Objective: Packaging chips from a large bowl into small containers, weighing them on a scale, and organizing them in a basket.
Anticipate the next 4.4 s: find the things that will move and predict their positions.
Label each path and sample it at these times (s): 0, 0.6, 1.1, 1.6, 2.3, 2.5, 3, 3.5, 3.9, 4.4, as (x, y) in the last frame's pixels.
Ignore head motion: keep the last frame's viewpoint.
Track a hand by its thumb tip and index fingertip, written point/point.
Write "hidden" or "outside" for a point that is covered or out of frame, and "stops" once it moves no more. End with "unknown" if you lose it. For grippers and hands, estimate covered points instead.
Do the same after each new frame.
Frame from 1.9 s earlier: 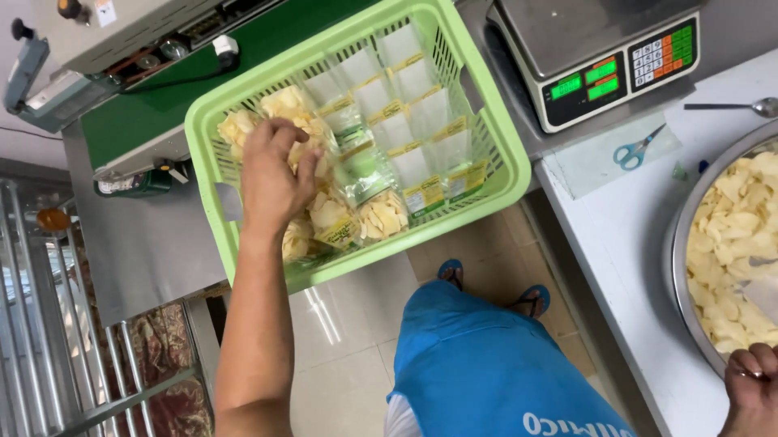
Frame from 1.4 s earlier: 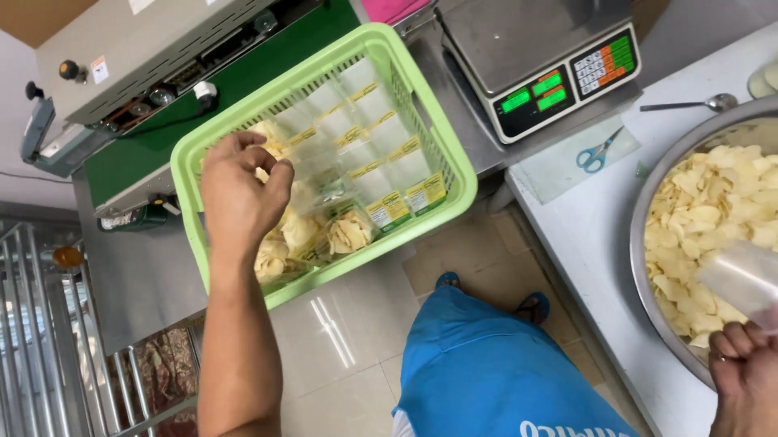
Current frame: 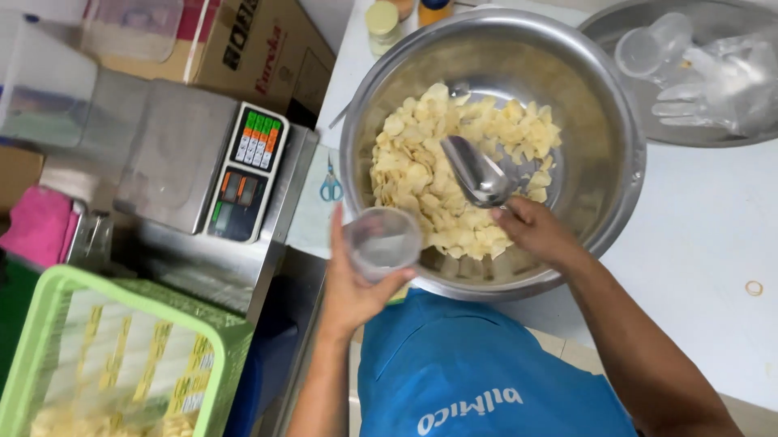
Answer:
metal scoop: (477, 172) (508, 156) (480, 175) (451, 200) (451, 141) (477, 119) (512, 181) (459, 218) (456, 234) (504, 150)
clear plastic funnel cup: (383, 242) (243, 209) (240, 204) (288, 211) (425, 163) (409, 164) (283, 175) (293, 182) (325, 171) (385, 164)
clear pouch with yellow-green label: (391, 252) (288, 224) (285, 216) (296, 226) (299, 207) (300, 201) (302, 185) (311, 191) (326, 184) hidden
left hand: (420, 271)/(339, 203) (280, 225)/(192, 187) (276, 218)/(192, 185) (328, 231)/(233, 181) (428, 196)/(383, 125) (425, 195)/(369, 127) (328, 195)/(218, 148) (332, 202)/(234, 159) (361, 195)/(265, 137) (404, 195)/(341, 126)
right hand: (496, 215)/(502, 226) (537, 183)/(530, 179) (509, 195)/(500, 194) (458, 208)/(455, 204) (530, 145)/(503, 141) (572, 130)/(530, 118) (547, 197)/(542, 190) (487, 242)/(481, 235) (478, 245)/(472, 244) (557, 158)/(541, 155)

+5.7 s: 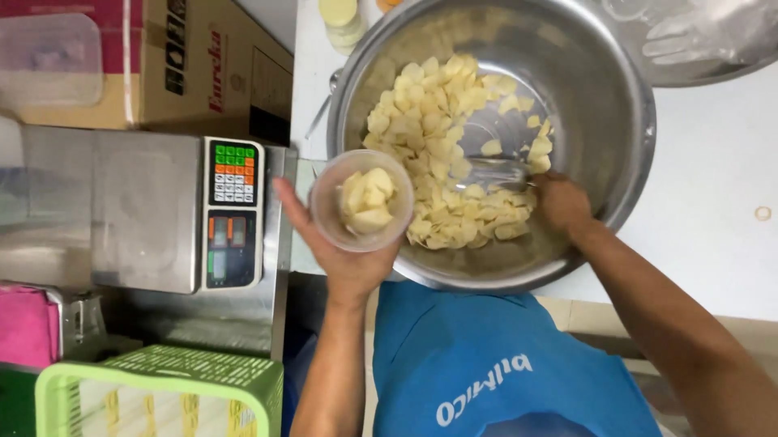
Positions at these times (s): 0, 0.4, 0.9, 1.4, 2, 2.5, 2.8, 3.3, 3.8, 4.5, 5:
metal scoop: (496, 172) (442, 223) (531, 149) (508, 108) (416, 109) (338, 151) (352, 129) (359, 121) (361, 109) (340, 162) (504, 150)
clear plastic funnel cup: (361, 200) (324, 203) (377, 178) (436, 169) (427, 197) (366, 224) (374, 215) (373, 207) (374, 198) (376, 235) (355, 234)
clear pouch with yellow-green label: hidden hidden hidden hidden (412, 215) (350, 237) (357, 231) (356, 229) (350, 217) (356, 248) (356, 257)
left hand: (406, 214)/(278, 183) (372, 218)/(243, 198) (409, 210)/(302, 167) (459, 195)/(376, 138) (439, 218)/(363, 158) (382, 243)/(292, 206) (378, 239)/(305, 204) (386, 260)/(309, 216) (380, 242)/(308, 189) (393, 273)/(313, 216) (387, 264)/(336, 221)
right hand: (538, 187)/(530, 179) (471, 234)/(470, 241) (589, 164)/(571, 155) (618, 126)/(586, 89) (453, 171)/(454, 170) (387, 198)/(397, 210) (400, 194)/(407, 201) (405, 180)/(414, 188) (405, 177)/(411, 185) (389, 210)/(394, 213) (529, 173)/(535, 170)

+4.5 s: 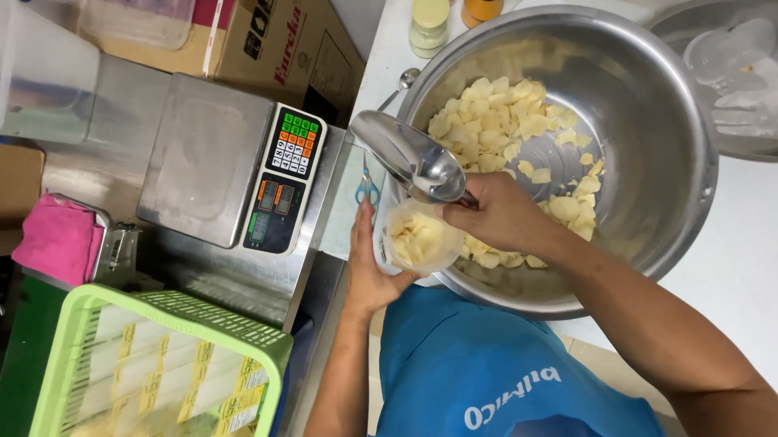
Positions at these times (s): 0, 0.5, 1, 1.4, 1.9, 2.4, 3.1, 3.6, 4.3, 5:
metal scoop: (411, 158) (546, 186) (462, 237) (529, 207) (518, 141) (438, 127) (442, 147) (617, 98) (636, 169) (600, 162)
clear plastic funnel cup: (424, 234) (399, 230) (393, 221) (413, 212) (456, 200) (427, 215) (444, 220) (533, 190) (569, 193) (545, 184)
clear pouch with yellow-green label: (399, 243) (394, 253) (388, 244) (391, 231) (434, 213) (396, 224) (407, 215) (393, 206) (159, 146) (139, 140)
left hand: (428, 275)/(366, 203) (423, 266)/(384, 214) (420, 255)/(382, 214) (413, 249)/(358, 190) (450, 236)/(402, 171) (423, 240)/(365, 183) (424, 238)/(379, 184) (412, 228)/(353, 175) (201, 155)/(114, 149) (164, 172)/(47, 150)
right hand: (446, 212)/(450, 216) (567, 213)/(572, 212) (494, 248)/(488, 246) (575, 222)/(563, 216) (643, 176)/(614, 144) (453, 191)/(463, 200) (476, 192)/(504, 215) (578, 174)/(594, 196) (601, 191)/(610, 213) (576, 189)/(578, 202)

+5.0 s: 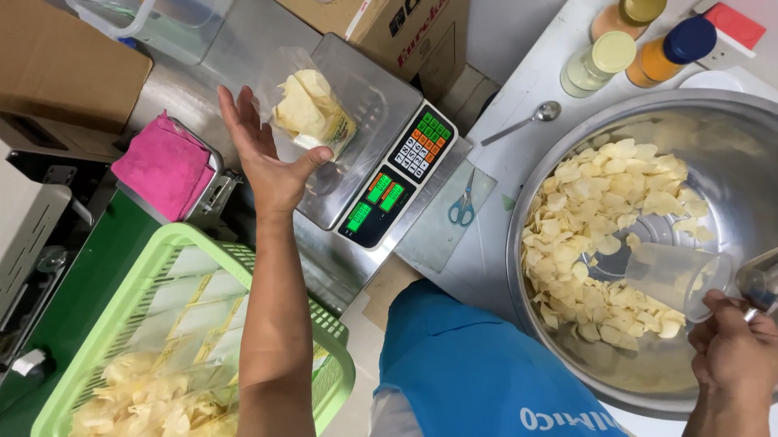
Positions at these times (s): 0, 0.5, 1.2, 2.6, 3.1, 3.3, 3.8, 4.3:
metal scoop: (760, 282) (773, 305) hidden hidden hidden hidden hidden hidden
clear plastic funnel cup: (678, 278) (694, 295) (744, 314) hidden hidden hidden (641, 239) (651, 234)
clear pouch with yellow-green label: (310, 109) (310, 109) (305, 183) outside outside outside (227, 397) (227, 397)
left hand: (326, 151)/(221, 92) (338, 149)/(240, 94) (331, 202)/(248, 160) outside outside outside (216, 432)/(202, 423) (184, 406)/(199, 406)
right hand: (715, 296)/(716, 312) (727, 312)/(740, 341) (776, 340)/outside unknown

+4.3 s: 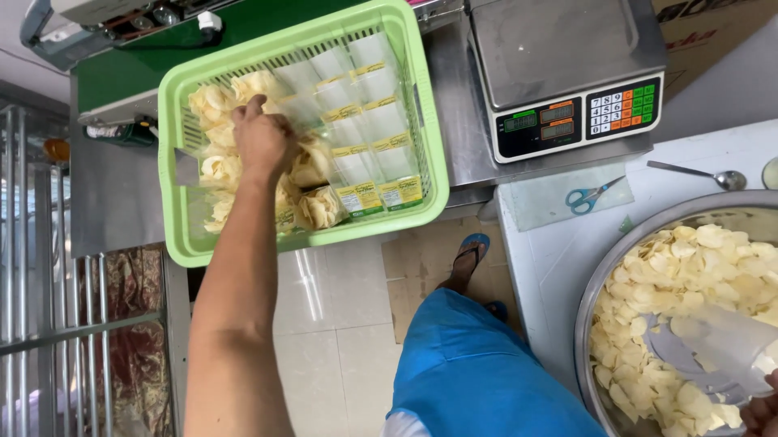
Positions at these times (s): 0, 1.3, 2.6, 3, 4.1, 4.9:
metal scoop: hidden outside (728, 375) (659, 324) outside outside
clear plastic funnel cup: (727, 345) (698, 350) (645, 247) (613, 222) (711, 289) (696, 271)
clear pouch with yellow-green label: (300, 109) (694, 369) (636, 297) (615, 281) (683, 278) (658, 272)
left hand: (282, 136)/(291, 146) (715, 375)/(685, 367) (630, 294)/(652, 192) (604, 275)/(611, 166) (662, 307)/(733, 235) (659, 302)/(689, 212)
right hand: (772, 367)/(766, 381) (752, 375)/(754, 397) (725, 414)/(722, 415) (646, 359)/(646, 350) outside outside

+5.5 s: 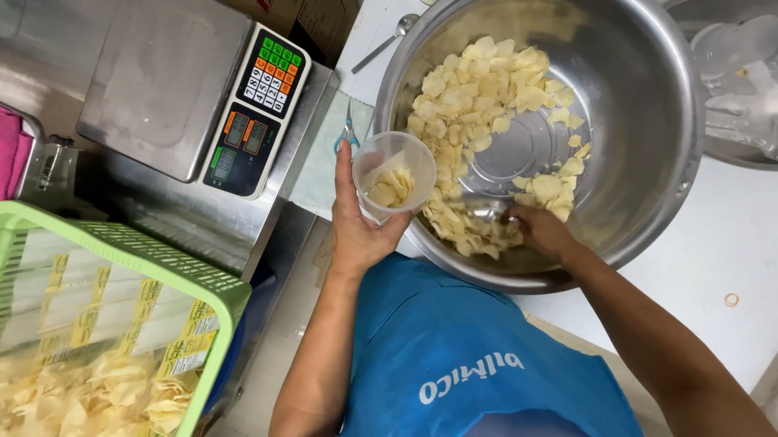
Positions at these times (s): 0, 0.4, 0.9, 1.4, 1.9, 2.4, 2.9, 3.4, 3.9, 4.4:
metal scoop: (481, 210) (473, 225) (570, 159) (539, 139) (544, 133) (451, 197) (475, 195) (525, 142) (546, 109) (460, 180)
clear plastic funnel cup: (394, 174) (402, 171) (431, 162) (470, 162) (403, 164) (396, 158) (404, 150) (457, 157) (421, 159) (399, 153)
clear pouch with yellow-green label: (382, 202) (387, 199) (408, 183) (446, 180) (387, 188) (384, 186) (390, 179) (433, 172) (400, 182) (381, 181)
left hand: (412, 203)/(335, 140) (416, 200)/(343, 135) (431, 198)/(384, 124) (458, 199)/(429, 124) (418, 195)/(348, 135) (410, 184)/(332, 125) (413, 180)/(341, 116) (446, 191)/(415, 118) (428, 184)/(365, 125) (414, 179)/(333, 122)
right hand: (518, 223)/(508, 215) (497, 232)/(487, 228) (645, 175)/(614, 159) (680, 152)/(620, 142) (586, 160)/(584, 154) (472, 218)/(469, 211) (513, 214)/(505, 220) (626, 144)/(588, 151) (612, 145)/(598, 133) (478, 202)/(473, 196)

